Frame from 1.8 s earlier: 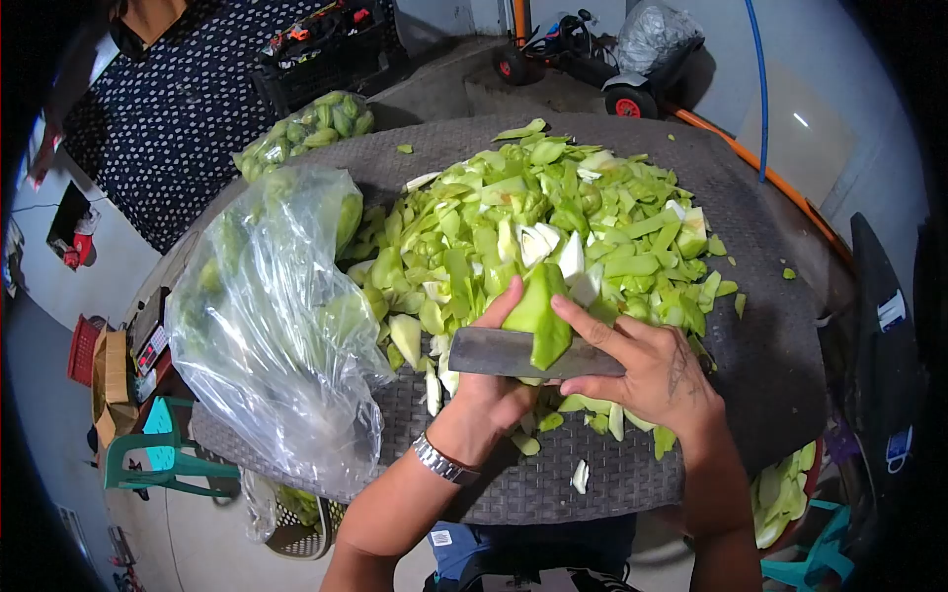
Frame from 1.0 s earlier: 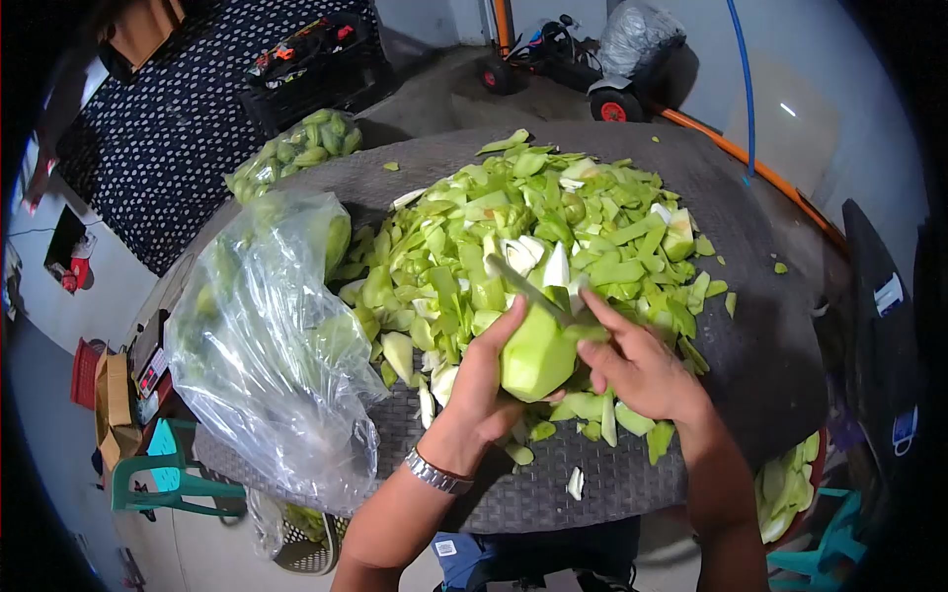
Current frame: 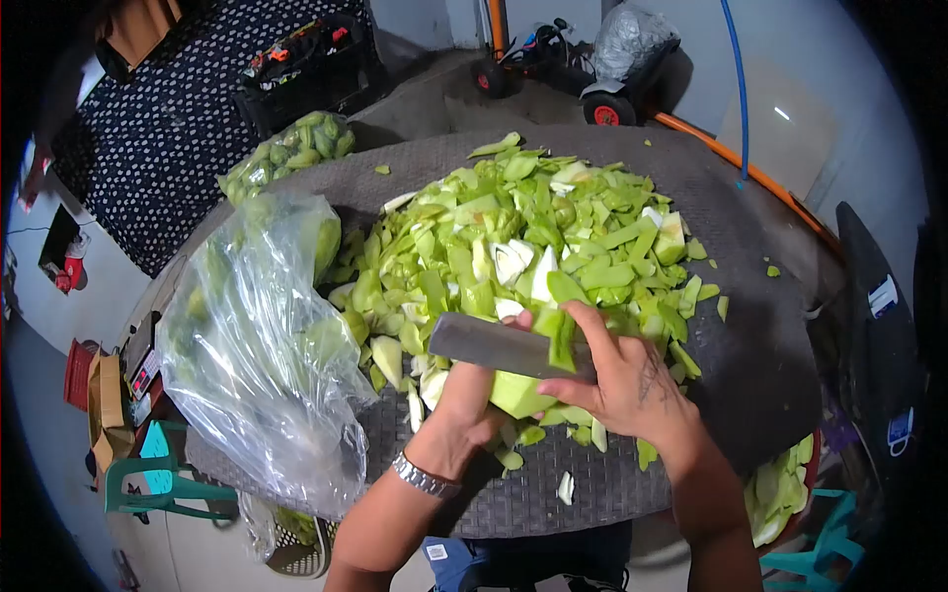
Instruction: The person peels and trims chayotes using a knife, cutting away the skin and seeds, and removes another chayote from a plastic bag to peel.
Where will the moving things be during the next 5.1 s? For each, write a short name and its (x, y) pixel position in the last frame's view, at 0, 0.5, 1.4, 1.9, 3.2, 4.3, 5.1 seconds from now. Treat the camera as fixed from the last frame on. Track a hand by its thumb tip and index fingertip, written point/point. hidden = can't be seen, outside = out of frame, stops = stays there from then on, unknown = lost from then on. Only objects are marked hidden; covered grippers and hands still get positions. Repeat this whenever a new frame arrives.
wide-bladed kitchen knife with black handle: (533, 352) (588, 254) (514, 375) (523, 364) (538, 352) (577, 269) (540, 302)
pale green chayote: (530, 367) (540, 360) (527, 340) (523, 347) (532, 353) (548, 367) (531, 354)
left hand: (513, 319)/(536, 321) (519, 313)/(561, 324) (495, 304)/(550, 312) (502, 301)/(538, 303) (511, 306)/(552, 315) (534, 322)/(565, 332) (497, 306)/(533, 304)
right hand: (541, 393)/(571, 304) (612, 295)/(622, 294) (521, 414)/(546, 299) (535, 413)/(548, 305) (548, 387)/(585, 281) (594, 307)/(592, 295) (569, 346)/(582, 296)

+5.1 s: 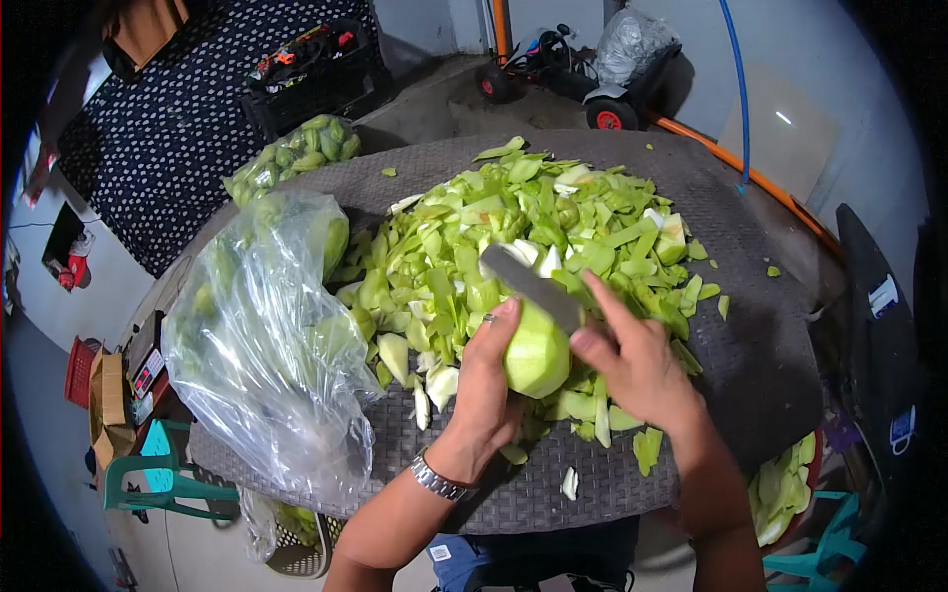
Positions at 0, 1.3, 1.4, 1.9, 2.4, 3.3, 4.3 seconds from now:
wide-bladed kitchen knife with black handle: (545, 297) (506, 371) (519, 348) (509, 381) (542, 326) (524, 365) (538, 342)
pale green chayote: (536, 348) (519, 334) (528, 353) (530, 338) (540, 363) (543, 343) (517, 341)
left hand: (504, 301)/(538, 300) (493, 306)/(537, 305) (499, 306)/(533, 310) (497, 305)/(545, 301) (522, 314)/(550, 317) (525, 307)/(542, 312) (486, 299)/(528, 299)
right hand: (574, 339)/(585, 292) (526, 408)/(541, 305) (532, 400)/(549, 297) (527, 420)/(553, 291) (560, 370)/(575, 277) (546, 396)/(569, 302) (551, 381)/(576, 309)

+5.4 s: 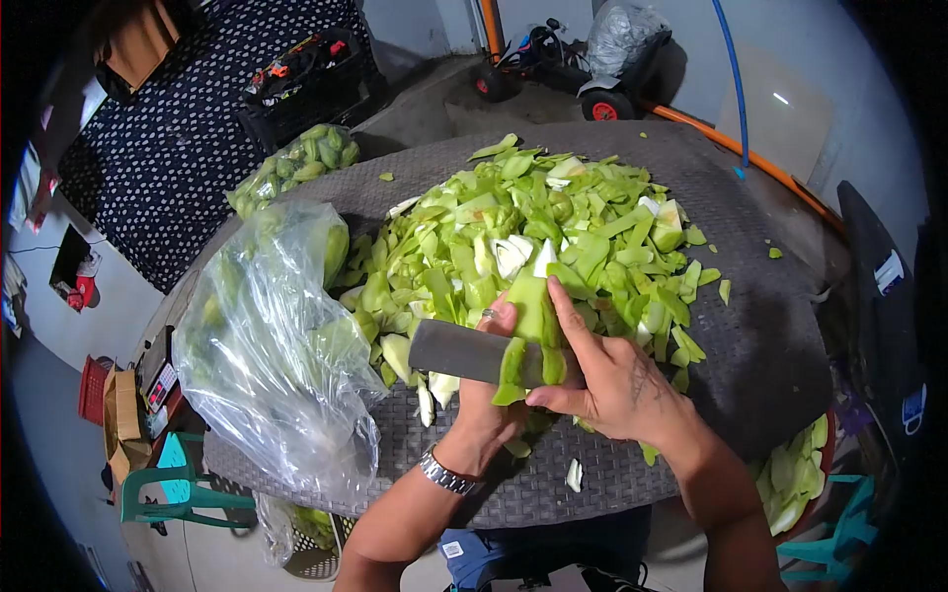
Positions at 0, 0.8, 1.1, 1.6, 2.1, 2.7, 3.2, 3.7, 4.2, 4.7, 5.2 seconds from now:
wide-bladed kitchen knife with black handle: (512, 360) (544, 296) (594, 286) (523, 338) (605, 253) (505, 379) (503, 376) (514, 347) (507, 374) (512, 366) (566, 284)
pale green chayote: (533, 329) (540, 367) (523, 336) (530, 349) (522, 339) (507, 328) (507, 341) (513, 331) (516, 332) (521, 331) (518, 343)
left hand: (501, 306)/(536, 295) (511, 317)/(552, 312) (485, 297)/(533, 296) (498, 308)/(539, 302) (482, 291)/(539, 294) (469, 299)/(516, 295) (478, 304)/(520, 302) (477, 294)/(523, 297) (488, 299)/(530, 296) stops
right hand: (531, 401)/(561, 276) (567, 343)/(589, 260) (580, 317)/(591, 283) (540, 379)/(568, 285) (620, 272)/(608, 296) (516, 414)/(539, 300) (523, 411)/(519, 320) (530, 386)/(557, 290) (522, 404)/(537, 291) (529, 396)/(557, 282) (584, 321)/(613, 258)

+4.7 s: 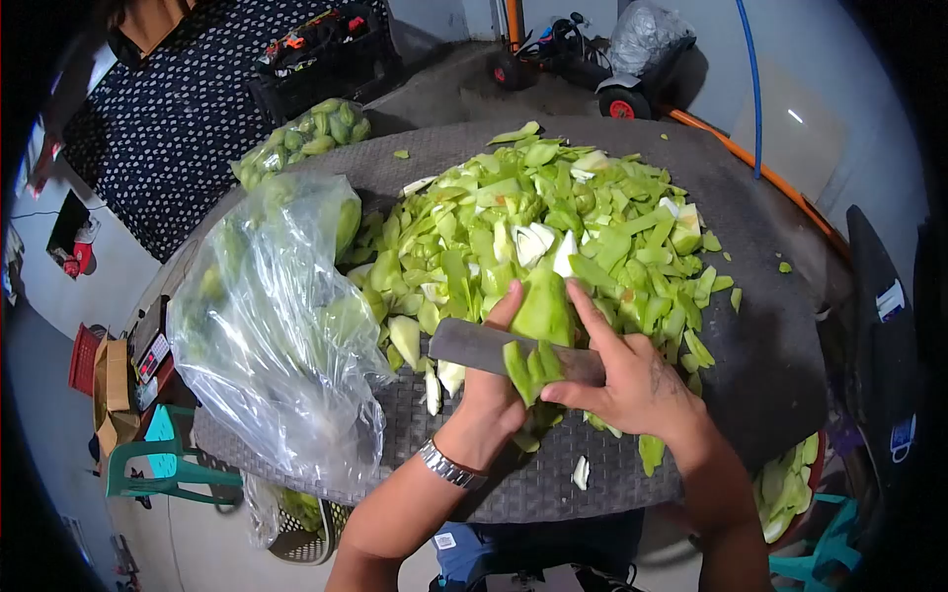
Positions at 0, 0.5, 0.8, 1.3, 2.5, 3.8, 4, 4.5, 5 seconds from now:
wide-bladed kitchen knife with black handle: (533, 358) (591, 278) (548, 340) (584, 313) (540, 348) (534, 373) (555, 334) (553, 340) (591, 265)
pale green chayote: (542, 323) (540, 334) (543, 333) (547, 349) (541, 326) (545, 326) (544, 338) (549, 338) (534, 322)
right hand: (548, 391)/(584, 275) (609, 317)/(637, 256) (564, 375)/(593, 277) (602, 349)/(616, 270) (549, 403)/(573, 283) (550, 402)/(572, 287) (579, 365)/(599, 266) (573, 370)/(602, 273) (630, 284)/(649, 311)

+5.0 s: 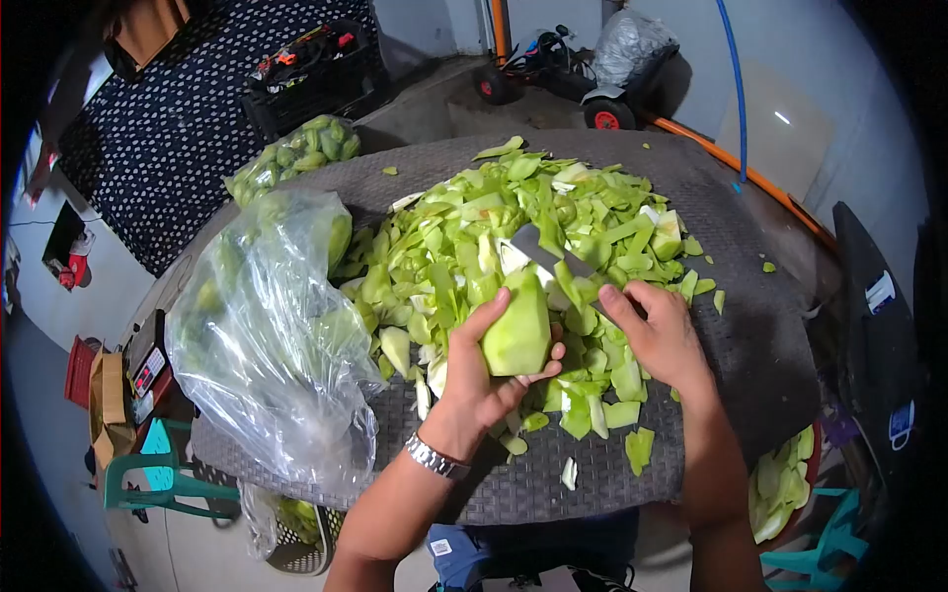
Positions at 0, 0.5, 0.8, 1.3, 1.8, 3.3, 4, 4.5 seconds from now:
wide-bladed kitchen knife with black handle: (570, 272) (572, 289) (587, 303) (596, 276) (616, 254) (538, 384) (530, 501) (516, 502)
pale green chayote: (517, 329) (568, 386) (518, 333) (494, 324) (514, 332) (521, 374) (526, 457) (519, 488)
left hand: (498, 291)/(540, 300) (586, 410)/(595, 309) (535, 339)/(517, 254) (477, 283)/(509, 280) (501, 292)/(528, 294) (483, 330)/(517, 318) (467, 412)/(501, 388) (515, 502)/(508, 425)
right hand: (608, 289)/(629, 315) (630, 305)/(621, 271) (637, 305)/(628, 272) (601, 317)/(629, 275) (627, 297)/(651, 248) (578, 449)/(572, 370) (546, 538)/(574, 440) (543, 539)/(573, 452)

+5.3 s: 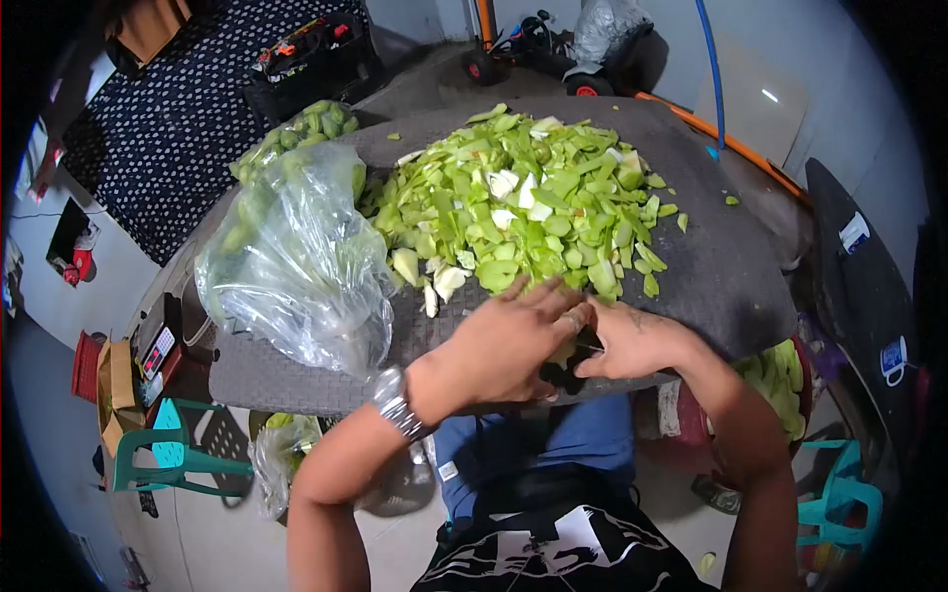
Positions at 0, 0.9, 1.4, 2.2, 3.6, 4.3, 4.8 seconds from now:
wide-bladed kitchen knife with black handle: (575, 346) (596, 331) (596, 331) (596, 331) (573, 317) (594, 238) (627, 269)
pale green chayote: (551, 348) (558, 328) (560, 328) (561, 328) (557, 320) (524, 336) (524, 354)
peeled chayote half: hidden hidden hidden hidden (558, 302) (547, 278) (547, 278)
left hand: (552, 380)/(586, 304) (558, 359)/(570, 296) (560, 358)/(566, 296) (559, 360)/(567, 295) (573, 347)/(563, 285) (544, 338)/(496, 297) (534, 377)/(529, 331)
right hand: (581, 369)/(588, 320) (696, 475)/(826, 299) (678, 490)/(803, 338) (671, 468)/(769, 320) (587, 322)/(617, 324) (619, 297)/(616, 303) (619, 337)/(610, 330)

